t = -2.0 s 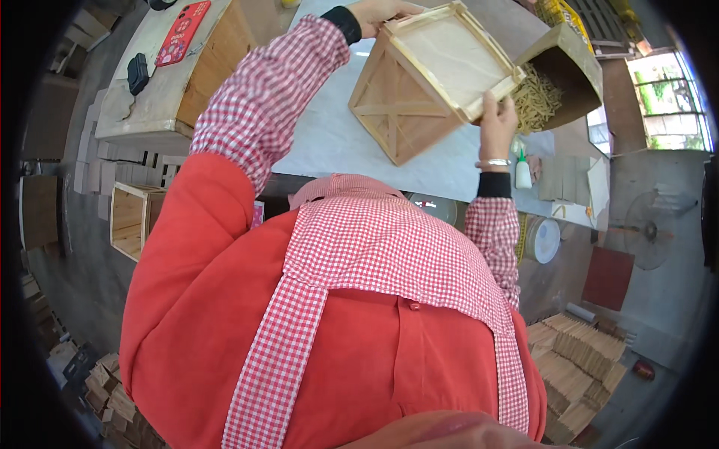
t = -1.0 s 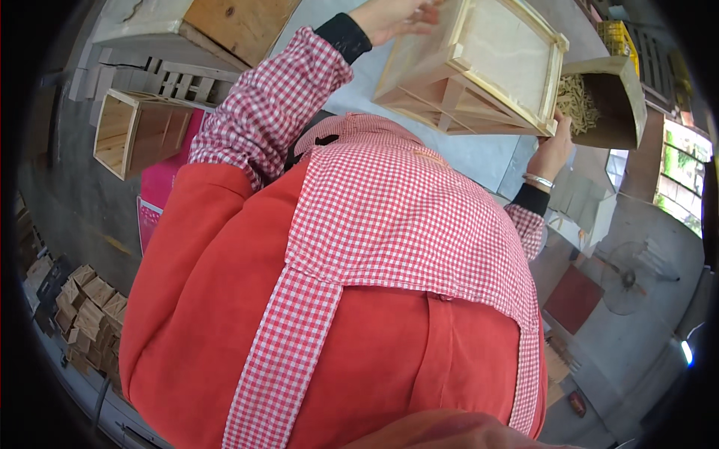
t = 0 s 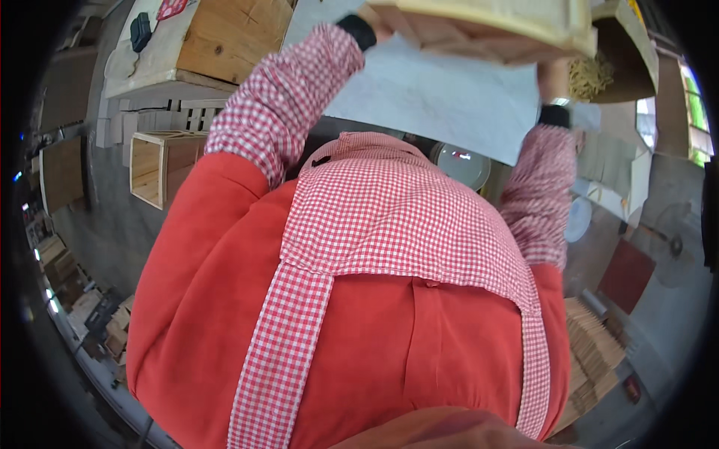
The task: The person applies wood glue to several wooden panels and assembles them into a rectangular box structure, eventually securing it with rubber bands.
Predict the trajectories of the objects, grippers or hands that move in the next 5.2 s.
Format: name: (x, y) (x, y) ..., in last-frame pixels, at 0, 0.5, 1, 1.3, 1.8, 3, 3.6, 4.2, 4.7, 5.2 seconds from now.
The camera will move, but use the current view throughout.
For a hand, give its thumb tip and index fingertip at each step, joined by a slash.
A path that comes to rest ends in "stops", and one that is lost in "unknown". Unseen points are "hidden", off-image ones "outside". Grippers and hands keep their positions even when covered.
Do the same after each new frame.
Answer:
open wooden box with cross braces: (483, 25) (438, 40) outside (438, 3) (435, 1) (440, 2) (429, 7) (423, 19) (253, 299) (179, 282)
left hand: outside outside outside outside (333, 16)/(347, 0) (342, 22)/(353, 5) outside (366, 9)/(360, 12) (270, 295)/(263, 277) (209, 276)/(210, 268)
right hand: (544, 61)/(543, 59) outside (535, 59)/(527, 39) (529, 49)/(504, 42) outside (521, 78)/(513, 67) (509, 58)/(516, 32) (509, 47)/(496, 24) (309, 155)/(282, 138) (309, 133)/(312, 124)

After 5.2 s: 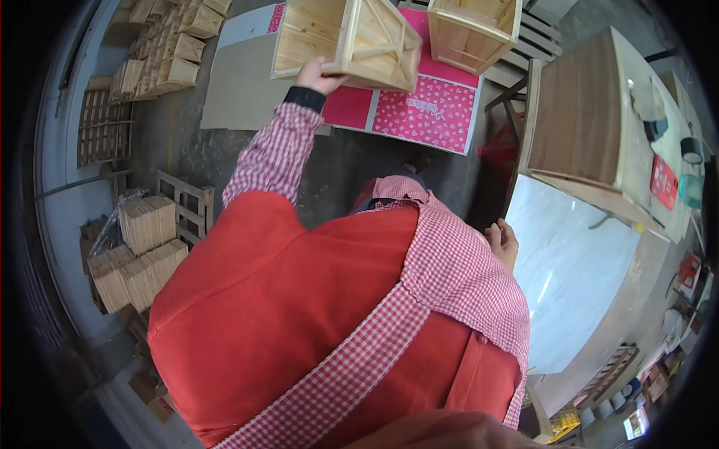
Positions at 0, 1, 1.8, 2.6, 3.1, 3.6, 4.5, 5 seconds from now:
open wooden box with cross braces: (346, 43) outside (405, 25) stops
pink wiping rag: (455, 405) (455, 405) (455, 405) (450, 392) (504, 346) (508, 322) (536, 317) (528, 210)
left hand: (328, 59)/(335, 57) (397, 23)/(395, 30) (476, 140)/(478, 137) (483, 171)/(474, 155) (443, 173)/(445, 161) (442, 192)/(436, 184) (404, 189)/(398, 182) (413, 135)/(409, 128)
right hand: (495, 227)/(498, 221) (484, 284)/(479, 285) (476, 341)/(472, 338) (446, 388)/(452, 392) (493, 335)/(496, 336) (488, 310)/(495, 309) (527, 313)/(529, 315) (511, 202)/(515, 201)

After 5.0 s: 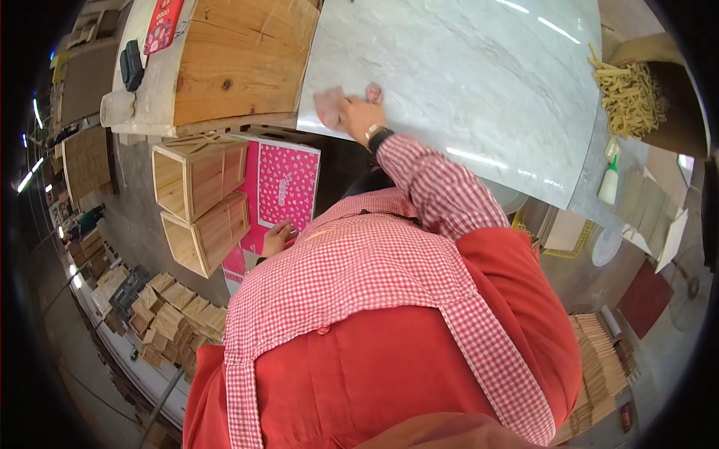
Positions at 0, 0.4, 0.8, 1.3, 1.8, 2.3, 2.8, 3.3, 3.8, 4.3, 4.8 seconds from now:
pink wiping rag: (335, 108) (428, 37) (426, 124) (608, 189) (599, 178) (586, 161) (588, 163) (613, 199) (595, 170) stops
white plastic glue bottle: (609, 186) (609, 186) (609, 186) (609, 177) (573, 181) (556, 169) (563, 169) (549, 171) (563, 170) (571, 143) (504, 150)
green glue nozzle cap: (615, 164) (615, 164) (615, 164) (613, 165) (598, 160) (577, 172) (580, 171) (570, 172) (587, 181) (608, 140) (552, 146)
left hand: (290, 226)/(289, 222) (290, 223)/(293, 220) (312, 183)/(313, 181) (474, 139)/(467, 137) (590, 187)/(581, 180) (551, 192)/(549, 172) (556, 189)/(555, 170) (550, 192)/(547, 170) (554, 176)/(557, 160) (570, 177)/(571, 154) (510, 173)/(516, 168)
right hand: (344, 116)/(345, 109) (430, 45)/(437, 40) (434, 130)/(433, 126) (601, 182)/(614, 184) (585, 192)/(588, 186) (588, 158)/(584, 151) (593, 165)/(592, 156) (622, 198)/(623, 204) (565, 160)/(554, 160) (588, 129)/(586, 145) (526, 161)/(536, 137)

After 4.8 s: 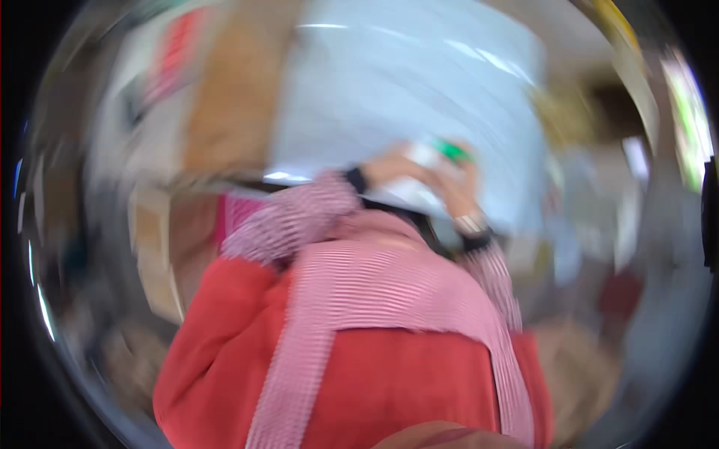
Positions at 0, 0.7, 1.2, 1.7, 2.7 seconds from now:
white plastic glue bottle: (420, 163) (322, 164) (384, 171) (438, 177) (512, 331)
green glue nozzle cap: (452, 150) (533, 186) (534, 184) stops
left hand: (426, 179)/(432, 175) (329, 158)/(325, 154) (388, 168)/(383, 165) (437, 182)/(439, 174) (501, 336)/(508, 324)
right hand: (435, 167)/(444, 149) (525, 183)/(530, 189) (512, 171)/(519, 172) (446, 312)/(442, 316) (486, 359)/(484, 359)

